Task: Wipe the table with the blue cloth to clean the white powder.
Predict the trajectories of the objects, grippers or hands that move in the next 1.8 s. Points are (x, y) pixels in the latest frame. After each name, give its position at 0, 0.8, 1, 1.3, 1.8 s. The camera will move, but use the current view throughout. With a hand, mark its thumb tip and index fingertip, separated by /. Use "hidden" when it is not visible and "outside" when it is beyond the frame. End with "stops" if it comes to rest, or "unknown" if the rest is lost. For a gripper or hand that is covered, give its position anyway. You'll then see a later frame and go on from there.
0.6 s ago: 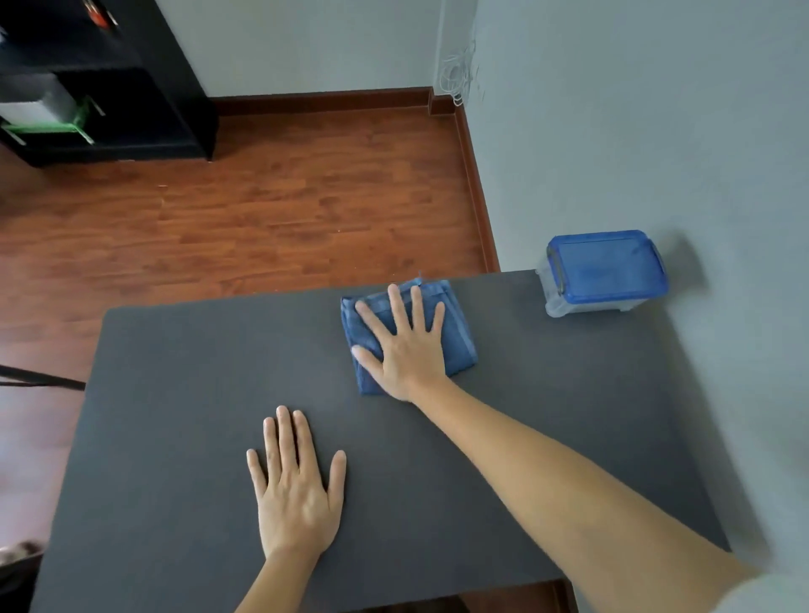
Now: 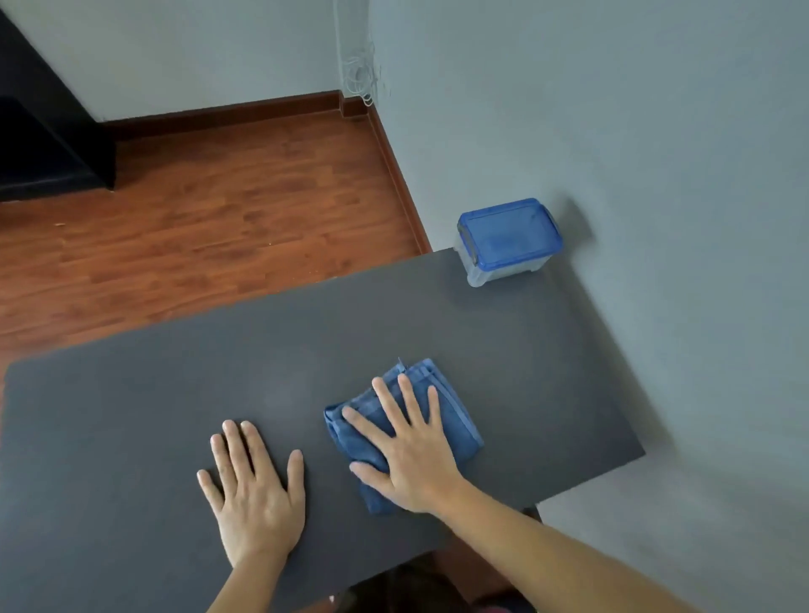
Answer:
folded blue cloth: (403, 434) (562, 411) stops
left hand: (292, 457)/(243, 431) (279, 494)/(240, 453) (274, 493)/(236, 454) stops
right hand: (354, 461)/(353, 407) (412, 459)/(412, 409) (342, 465)/(351, 413) (334, 457)/(345, 407) (334, 458)/(344, 408)

